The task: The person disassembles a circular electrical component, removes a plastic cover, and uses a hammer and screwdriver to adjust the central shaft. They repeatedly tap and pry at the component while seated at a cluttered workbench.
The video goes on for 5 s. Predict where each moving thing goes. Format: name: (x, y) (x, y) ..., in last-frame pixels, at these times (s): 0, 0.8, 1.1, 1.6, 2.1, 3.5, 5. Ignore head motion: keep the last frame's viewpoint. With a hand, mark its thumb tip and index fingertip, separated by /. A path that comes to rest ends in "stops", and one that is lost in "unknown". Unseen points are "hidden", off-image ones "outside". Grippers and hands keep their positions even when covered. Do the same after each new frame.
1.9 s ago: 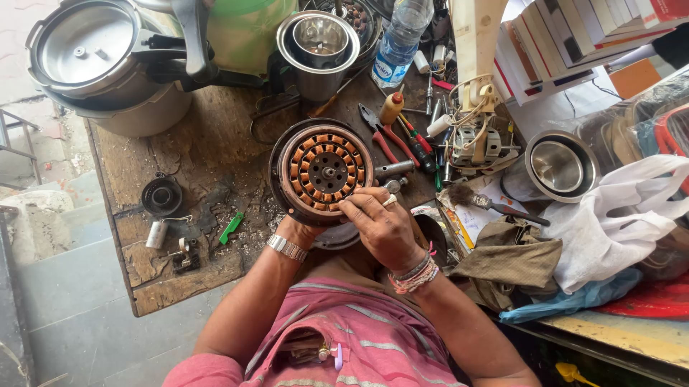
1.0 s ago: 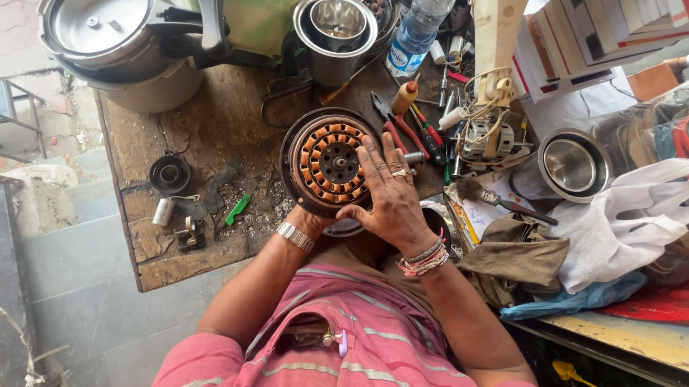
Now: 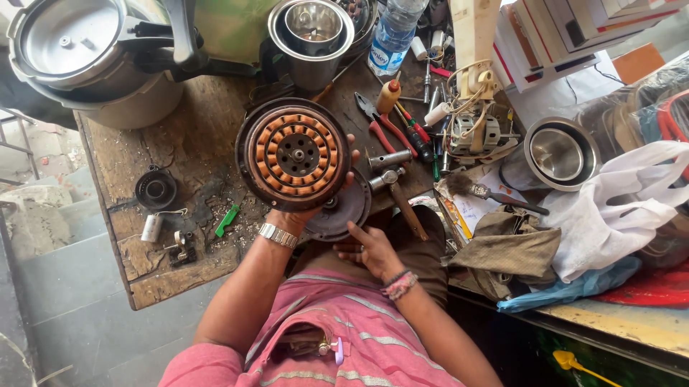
maroon fan motor housing with copper stator: (294, 154) (249, 171) (288, 163) (316, 169) (339, 167) (352, 176) hidden
cream and maroon round motor cover: (336, 210) (451, 135) (448, 153) (356, 172) (363, 168) (388, 176) (308, 182)
ball-peen hammer with wooden handle: (402, 202) (402, 202) (402, 202) (402, 202) (402, 202) (402, 202) (426, 203)
left hand: (285, 142)/(330, 129) (230, 156)/(272, 136) (268, 146)/(306, 132) (292, 154)/(319, 147) (307, 151)/(327, 129) (332, 162)/(338, 128) (295, 161)/(334, 149)
right hand: (353, 224)/(346, 231) (448, 162)/(414, 146) (456, 123)/(404, 102) (380, 145)/(339, 148) (383, 142)/(343, 139) (400, 158)/(360, 145) (409, 215)/(425, 202)

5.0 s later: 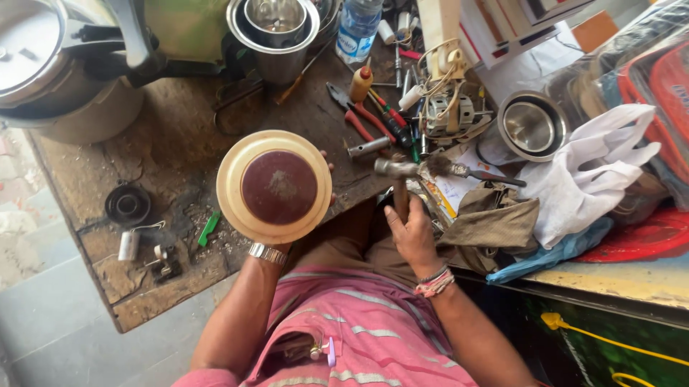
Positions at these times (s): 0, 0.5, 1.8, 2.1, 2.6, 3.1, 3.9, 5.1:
cream and maroon round motor cover: (274, 186) (287, 180) (299, 175) (295, 178) (294, 181) (294, 179) (292, 182) (270, 169)
ball-peen hammer with wooden handle: (399, 191) (369, 200) (413, 209) (340, 201) (332, 198) (332, 206) (382, 217) (388, 216)
left hand: (265, 166)/(305, 150) (284, 166)/(318, 153) (310, 169)/(331, 156) (315, 166)/(332, 153) (315, 160)/(335, 161) (299, 167)/(327, 158) (295, 170)/(322, 159) (251, 151)/(273, 136)
right hand: (387, 205)/(401, 190) (369, 228)/(372, 204) (390, 248)/(390, 241) (350, 228)/(356, 210) (340, 229)/(346, 209) (350, 236)/(355, 218) (364, 244)/(367, 237) (384, 243)/(390, 244)

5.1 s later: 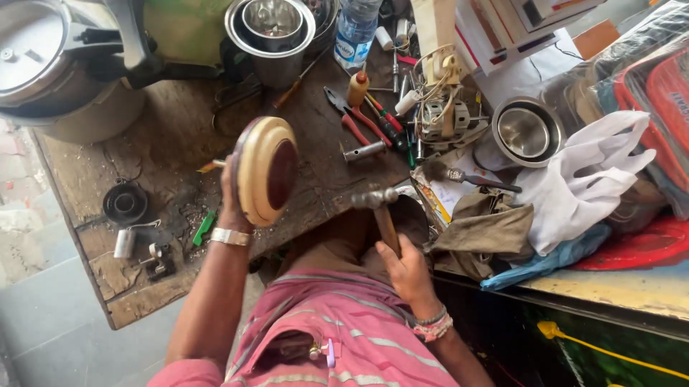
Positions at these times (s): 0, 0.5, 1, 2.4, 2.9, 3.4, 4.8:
maroon fan motor housing with copper stator: (239, 170) (306, 185) (303, 178) (319, 172) (312, 175) (313, 175) (318, 175)
ball-peen hammer with wooden handle: (383, 218) (391, 215) (382, 163) stops
short steel pipe: (364, 152) (364, 152) (353, 137) (335, 117) stops
left hand: (249, 152)/(271, 138) (308, 173)/(301, 141) (309, 173)/(294, 140) (283, 167)/(276, 158) (161, 214)/(152, 211) (161, 251)/(147, 252) (162, 268)/(149, 263)
right hand: (378, 245)/(385, 247) (399, 234)/(408, 211) (386, 181)/(393, 159) (357, 182)/(360, 173) (351, 191)/(357, 179) (352, 192)/(356, 181) (365, 199)/(374, 182)

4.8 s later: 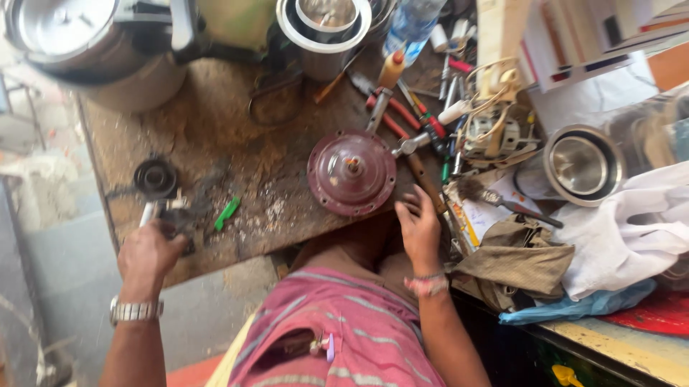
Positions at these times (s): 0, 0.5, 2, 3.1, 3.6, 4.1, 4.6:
left hand: (186, 235)/(174, 228) (353, 229)/(358, 204) (371, 164)/(347, 120) (334, 133)/(332, 130) (334, 139)/(332, 122) (332, 142)/(335, 129) (342, 161)/(334, 128)
right hand: (398, 203)/(411, 186) (359, 209)/(343, 201) (409, 204)/(408, 193) (392, 173)/(392, 168) (395, 179)/(394, 174) (394, 177)/(394, 177) (396, 176)/(394, 180)

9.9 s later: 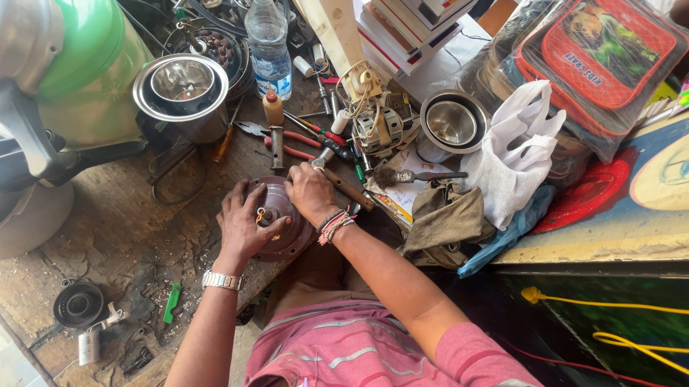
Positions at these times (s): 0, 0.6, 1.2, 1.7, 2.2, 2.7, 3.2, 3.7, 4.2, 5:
left hand: (287, 223)/(263, 187) (287, 224)/(262, 187) (286, 228)/(262, 186) (278, 237)/(262, 188) (281, 237)/(263, 187) (279, 236)/(262, 187) (280, 236)/(262, 186) (282, 236)/(262, 187) (290, 236)/(259, 186) (186, 328)/(173, 322)
right hand: (285, 184)/(294, 180) (290, 188)/(288, 179) (290, 189)/(286, 177) (261, 226)/(254, 203) (262, 220)/(250, 210) (255, 224)/(256, 201) (256, 224)/(261, 208) (265, 220)/(257, 203) (290, 228)/(306, 207) (315, 255)/(313, 244)

